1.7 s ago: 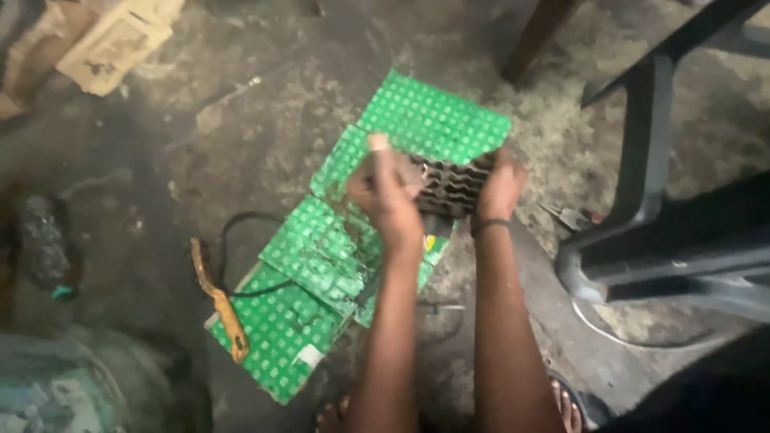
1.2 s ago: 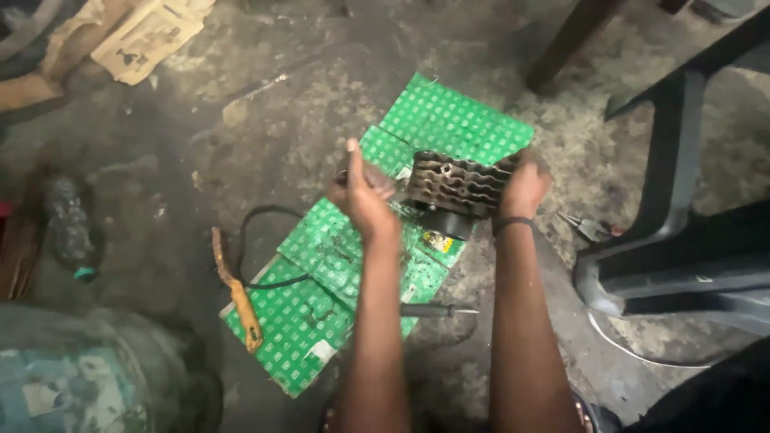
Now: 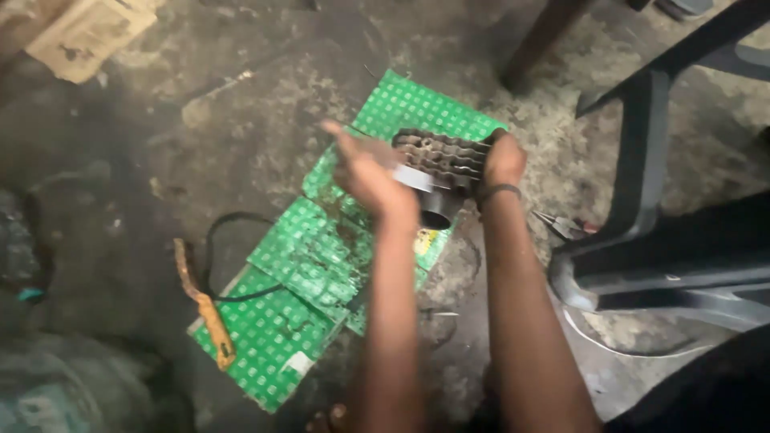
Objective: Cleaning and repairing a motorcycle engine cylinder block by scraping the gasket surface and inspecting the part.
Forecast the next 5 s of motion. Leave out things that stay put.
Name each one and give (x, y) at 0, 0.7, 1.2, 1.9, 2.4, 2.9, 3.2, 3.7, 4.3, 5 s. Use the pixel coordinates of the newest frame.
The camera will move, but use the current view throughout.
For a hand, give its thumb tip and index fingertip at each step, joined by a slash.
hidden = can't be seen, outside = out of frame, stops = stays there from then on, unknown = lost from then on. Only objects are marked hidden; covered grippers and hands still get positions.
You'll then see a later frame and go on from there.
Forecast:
finned metal engine cylinder block: (440, 172) (433, 166) (451, 152) (454, 157) (425, 166) (433, 220) (437, 213) (435, 200) (430, 190) (428, 164)
flat steel scraper blade: (397, 172) (314, 167) (355, 157) (410, 163) (385, 178) (338, 178) (354, 203) (391, 200) (399, 178) (397, 174)
left hand: (325, 126)/(357, 157) (258, 159)/(302, 147) (330, 151)/(333, 145) (393, 164)/(394, 158) (369, 179)/(372, 173) (317, 185)/(313, 177) (335, 200)/(335, 195) (373, 207)/(378, 199) (387, 187)/(391, 176) (394, 177)/(392, 177)
right hand: (497, 136)/(484, 141) (490, 127)/(478, 126) (519, 107)/(510, 117) (515, 112)/(498, 122) (478, 92)/(473, 124) (420, 137)/(447, 155) (422, 130)/(443, 142) (423, 145)/(430, 143) (448, 137)/(447, 129) (413, 152)/(441, 139)

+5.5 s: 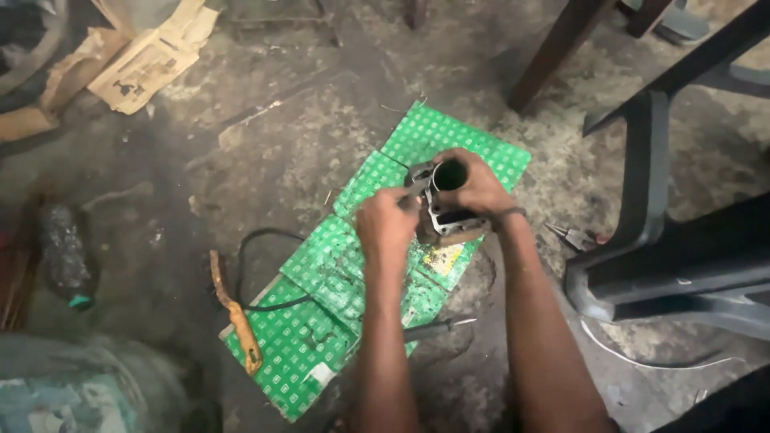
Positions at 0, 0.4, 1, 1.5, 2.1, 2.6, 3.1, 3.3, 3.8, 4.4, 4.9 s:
left hand: (416, 197)/(406, 190) (422, 215)/(422, 204) (428, 211)/(428, 209) (431, 211)/(431, 210) (435, 210)/(427, 211) (431, 214)/(422, 213) (435, 221)/(430, 218) (435, 213)/(431, 211) (436, 214)/(423, 212) (435, 209)/(432, 209) (436, 195)/(428, 196)
right hand: (438, 196)/(441, 162) (451, 161)/(461, 157) (450, 160)/(459, 161) (452, 161)/(460, 161) (458, 160)/(462, 161) (462, 163)/(465, 161) (461, 164)/(463, 163) (461, 164)/(464, 163) (464, 162)/(466, 161) (451, 166)/(463, 164) (446, 169)/(458, 166)

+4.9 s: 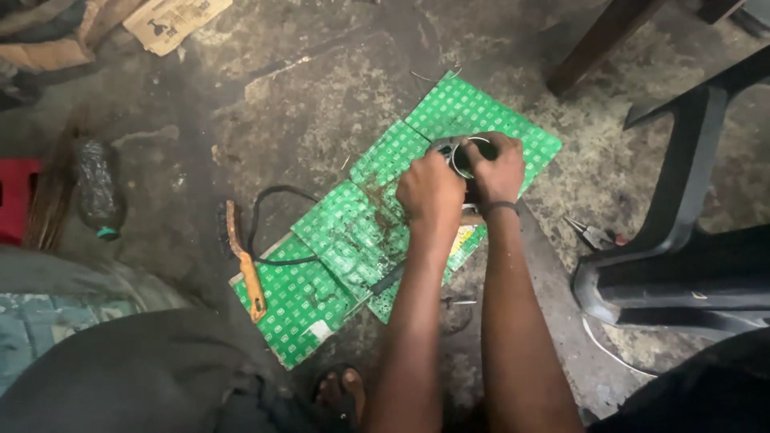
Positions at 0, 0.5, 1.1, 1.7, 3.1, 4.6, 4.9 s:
left hand: (449, 170)/(441, 171) (442, 183)/(432, 180) (429, 193)/(424, 185) (434, 201)/(432, 200) (446, 183)/(448, 192) stops
right hand: (464, 145)/(478, 143) (467, 144)/(479, 140) (471, 142)/(478, 141) (469, 142)/(481, 143) (465, 142)/(478, 145) (475, 145)/(482, 144) (479, 146)/(480, 143)

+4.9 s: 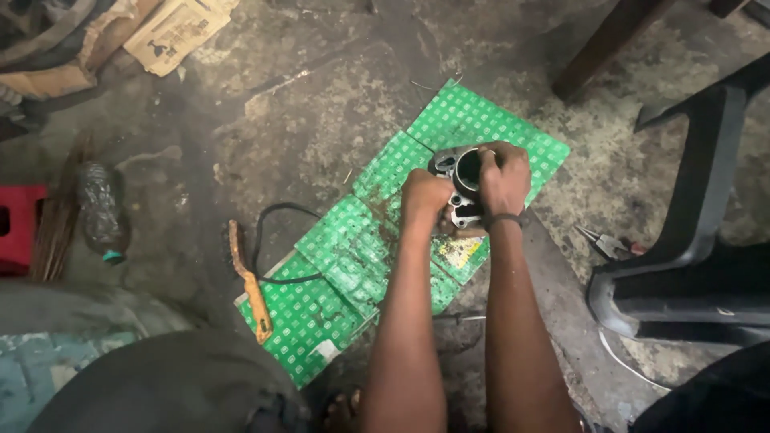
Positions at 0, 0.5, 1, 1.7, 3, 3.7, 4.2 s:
flat steel scraper blade: (439, 192) (437, 212) (439, 214) (443, 213) (431, 174) (439, 177) (440, 184)
left hand: (447, 188)/(449, 196) (443, 185)/(445, 191) (448, 185)/(450, 194) (451, 188)/(454, 194) (427, 186)/(424, 177) (431, 193)/(437, 174) (432, 192)/(436, 179)

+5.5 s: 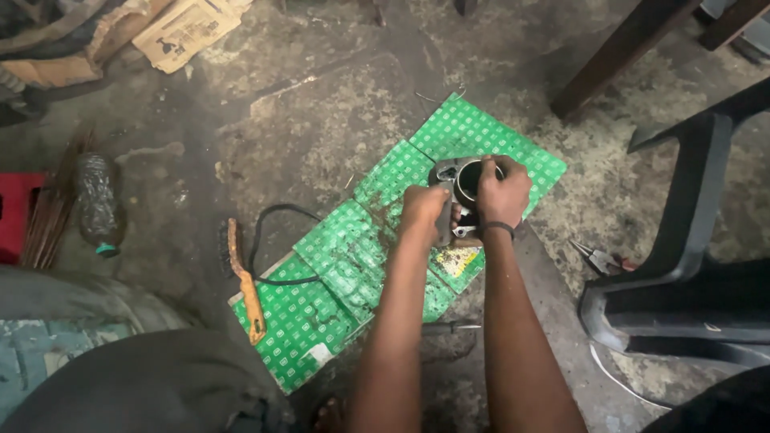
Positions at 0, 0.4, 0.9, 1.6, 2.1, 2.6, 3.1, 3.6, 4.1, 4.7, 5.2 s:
finned metal engine cylinder block: (464, 197) (465, 197) (461, 203) (460, 213) (457, 211) (458, 199) stops
flat steel scraper blade: (444, 216) (442, 213) (414, 186) (418, 193) (403, 199) (402, 189) (393, 192) (427, 197) (443, 223) (433, 202) (429, 196)
left hand: (448, 189)/(453, 195) (442, 177)/(446, 187) (417, 191)/(407, 190) (418, 193)/(422, 183) (421, 213)/(430, 211) (419, 189)/(425, 179) (414, 198)/(416, 178) (436, 212)/(424, 201) (440, 211)/(443, 206) (450, 207)/(451, 210) (444, 201)/(445, 202)
right hand: (488, 155)/(491, 157) (488, 157)/(492, 158) (488, 160)/(487, 164) (473, 165)/(477, 173) (480, 156)/(481, 163) (463, 147)/(467, 153) (464, 146)/(468, 150) (464, 146)/(464, 152) (464, 148)/(467, 156) stops

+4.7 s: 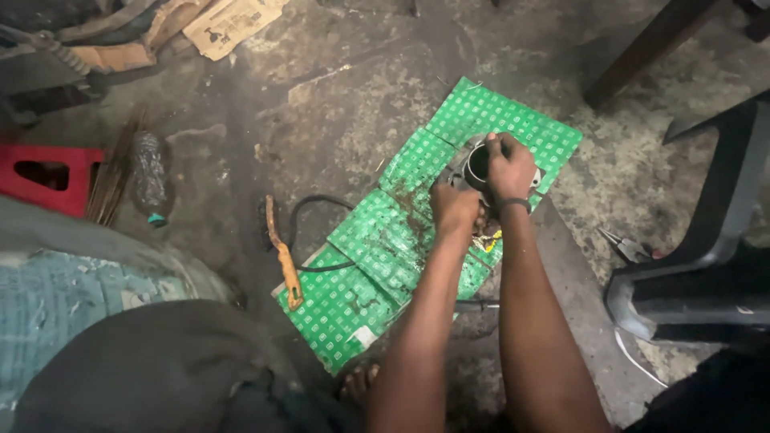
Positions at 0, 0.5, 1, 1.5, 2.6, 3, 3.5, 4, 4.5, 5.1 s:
finned metal engine cylinder block: (480, 184) (480, 183) (477, 188) (479, 185) (479, 185) (473, 187) (472, 182) (475, 179) (468, 174) (470, 163)
flat steel scraper blade: (458, 186) (455, 182) (452, 186) (455, 189) (451, 181) (429, 180) (420, 167) (419, 161) (415, 162) (418, 154)
green patterned cardboard sheet: (414, 225) (414, 225) (414, 225) (414, 225) (414, 225) (414, 225) (419, 223) (432, 228) (431, 233) (449, 227)
left hand: (475, 192)/(476, 195) (470, 186)/(470, 188) (463, 195)/(467, 198) (462, 196)/(469, 206) (449, 177)/(456, 190) (426, 186)/(425, 178) (432, 183)/(442, 161) (426, 167)/(445, 142) (433, 182)/(450, 153) (432, 158)/(449, 141)
right hand: (491, 135)/(493, 144) (492, 136)/(492, 145) (491, 138)/(490, 144) (492, 136)/(493, 140) (496, 135)/(494, 144) (495, 133)/(492, 143) (489, 128)/(493, 135) (480, 126)/(483, 135) (489, 125)/(491, 130) (479, 114)/(483, 119)

